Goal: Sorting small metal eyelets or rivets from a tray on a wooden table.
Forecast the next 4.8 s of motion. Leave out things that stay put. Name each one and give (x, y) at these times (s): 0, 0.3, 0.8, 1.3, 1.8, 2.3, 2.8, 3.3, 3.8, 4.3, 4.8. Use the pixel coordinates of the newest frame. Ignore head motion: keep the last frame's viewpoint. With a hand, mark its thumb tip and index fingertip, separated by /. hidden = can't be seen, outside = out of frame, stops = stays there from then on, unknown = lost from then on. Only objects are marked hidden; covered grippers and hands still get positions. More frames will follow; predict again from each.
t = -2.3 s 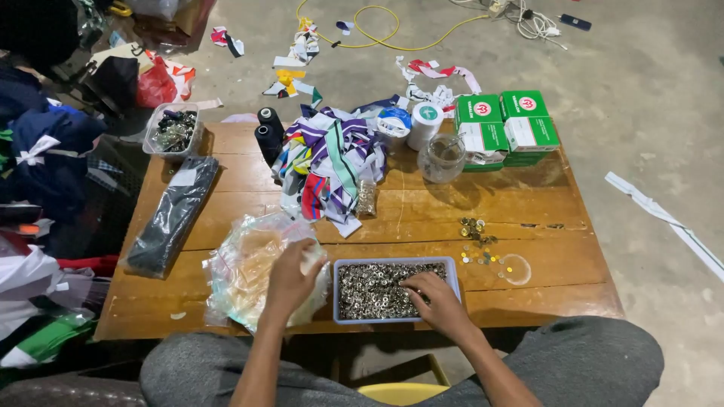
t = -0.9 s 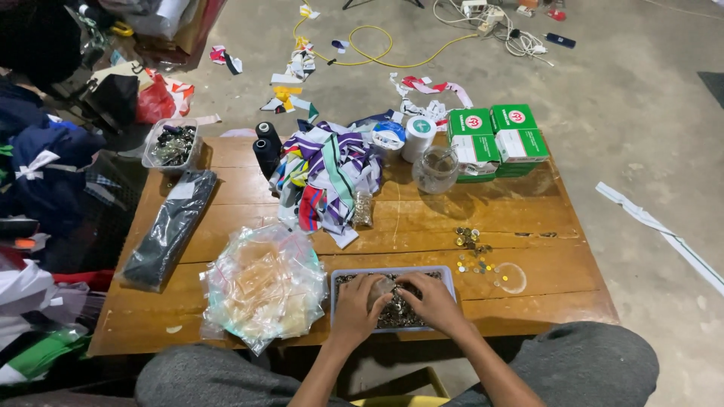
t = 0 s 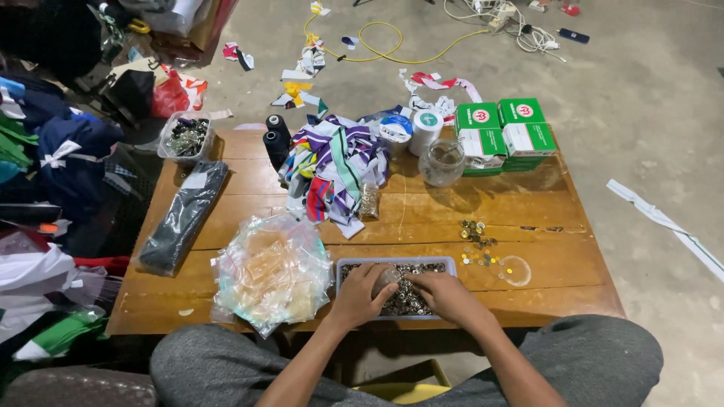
small clear plastic bag: (386, 280) (387, 278) (384, 275) (383, 275) (387, 278) (362, 264) (365, 264) (376, 267) (376, 267) (381, 275) (389, 284)
left hand: (397, 286)/(391, 268) (398, 284)/(390, 267) (395, 281)/(386, 261) (396, 283)/(384, 261) (397, 284)/(388, 265) (365, 262)/(370, 255) (374, 260)/(369, 249) (387, 272)/(376, 258) (388, 274)/(376, 257) (396, 283)/(385, 265) (399, 291)/(390, 271)
right hand: (420, 287)/(405, 279) (416, 295)/(405, 287) (411, 272)/(403, 267) (412, 275)/(409, 267) (401, 274)/(396, 267) (378, 319)/(379, 315) (410, 286)/(399, 275) (424, 287)/(407, 268) (417, 276)/(406, 270) (408, 281)/(401, 273) (403, 274)/(397, 270)

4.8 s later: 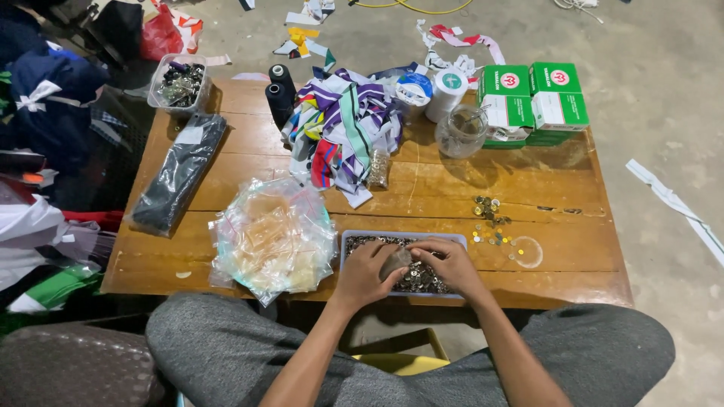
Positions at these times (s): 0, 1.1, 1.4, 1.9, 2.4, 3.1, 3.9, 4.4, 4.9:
small clear plastic bag: (396, 261) (387, 253) (397, 264) (393, 251) (386, 248) (388, 251) (395, 258) (398, 263) (375, 247)
left hand: (407, 269)/(398, 248) (405, 260)/(396, 239) (407, 276)/(406, 251) (407, 262)/(400, 235) (400, 255)/(391, 230) (400, 258)/(395, 239) (408, 269)/(396, 245) (410, 273)/(397, 253) (388, 249)/(378, 234)
right hand: (412, 252)/(406, 247) (418, 254)/(413, 246) (411, 258)/(409, 254) (409, 254)/(408, 243) (419, 254)/(416, 247) (418, 259)/(413, 251) (419, 257)/(418, 249) (415, 252)/(416, 244) (399, 277)/(385, 269)

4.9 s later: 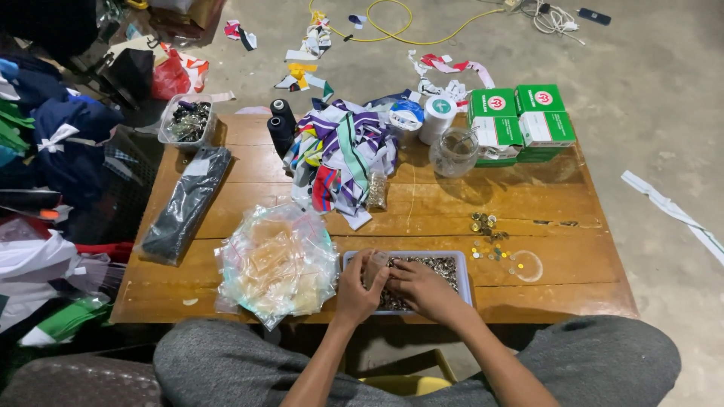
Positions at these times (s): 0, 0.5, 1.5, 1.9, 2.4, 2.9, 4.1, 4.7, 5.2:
small clear plastic bag: (376, 266) (380, 265) (395, 275) (393, 272) stops
left hand: (387, 267)/(378, 253) (393, 271)/(383, 257) (408, 287)/(397, 265) (405, 282)/(397, 265) (403, 279)/(392, 260) stops
right hand: (401, 295)/(387, 287) (425, 273)/(417, 260) (426, 273)/(426, 261) (433, 270)/(432, 267) (410, 292)/(409, 264) (424, 278)/(413, 266) (428, 273)/(423, 264) (421, 276)/(416, 260) (419, 275)/(420, 264)

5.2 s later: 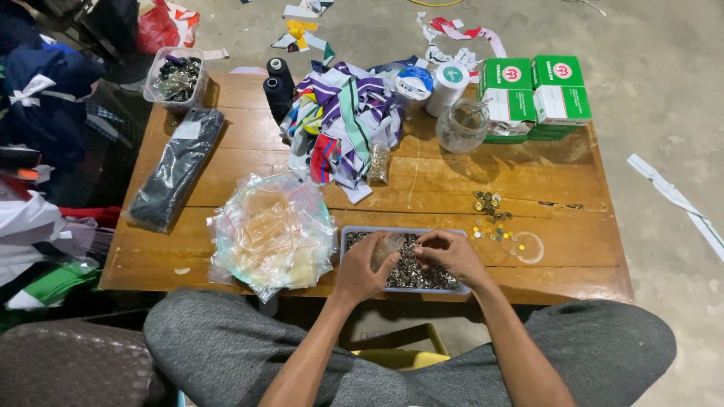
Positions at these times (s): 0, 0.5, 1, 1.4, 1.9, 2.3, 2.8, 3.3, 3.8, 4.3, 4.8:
right hand: (418, 254)/(420, 242) (413, 255)/(412, 244) (414, 254)/(417, 250) (420, 247)/(417, 242) (426, 237)/(421, 232) (424, 258)/(417, 252) (430, 250)/(424, 244) (425, 252)/(419, 241) (419, 248)/(420, 233) (414, 257)/(407, 247) (417, 259)/(412, 249)

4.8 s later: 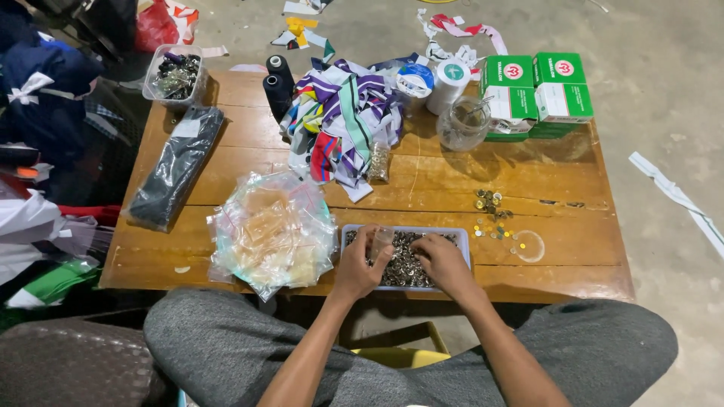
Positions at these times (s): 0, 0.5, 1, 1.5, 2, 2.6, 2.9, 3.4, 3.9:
small clear plastic bag: (381, 241) (396, 254) (401, 251) (402, 251) (390, 250) stops
left hand: (393, 250)/(384, 232) (404, 269)/(396, 242) (396, 268)/(395, 243) (402, 272)/(395, 267) (400, 261)/(396, 234) (404, 253)/(395, 244) (404, 255)/(395, 243) (403, 256)/(395, 243) (407, 260)/(398, 245)
right hand: (417, 257)/(411, 247) (414, 247)/(414, 233) (418, 249)/(414, 245) (418, 250)/(414, 244) (418, 260)/(406, 247) (423, 257)/(421, 252) (427, 255)/(422, 248) (416, 255)/(419, 250) (416, 252)/(412, 243)

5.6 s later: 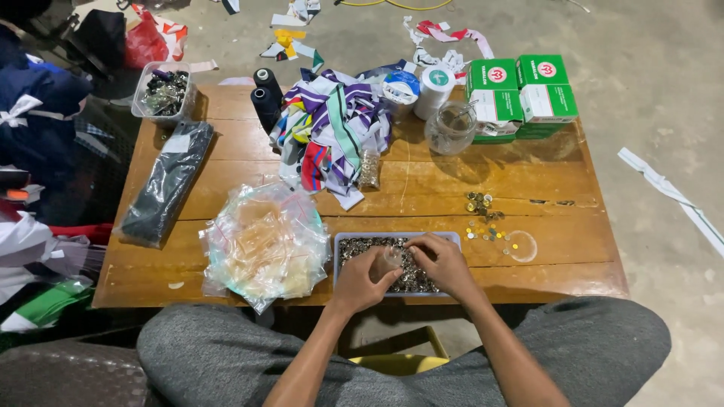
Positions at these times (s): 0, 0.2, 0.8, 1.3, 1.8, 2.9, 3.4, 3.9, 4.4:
small clear plastic bag: (387, 261) (391, 263) (378, 263) (375, 255) (371, 249) (369, 251) (373, 251) (386, 264) (379, 258)
left hand: (402, 272)/(394, 255) (401, 279)/(394, 257) (400, 271)/(390, 253) (394, 264)/(383, 247) (385, 252)/(380, 250) (385, 254)/(378, 243) (391, 257)/(381, 244) (401, 275)/(391, 256) (394, 263)/(388, 251)

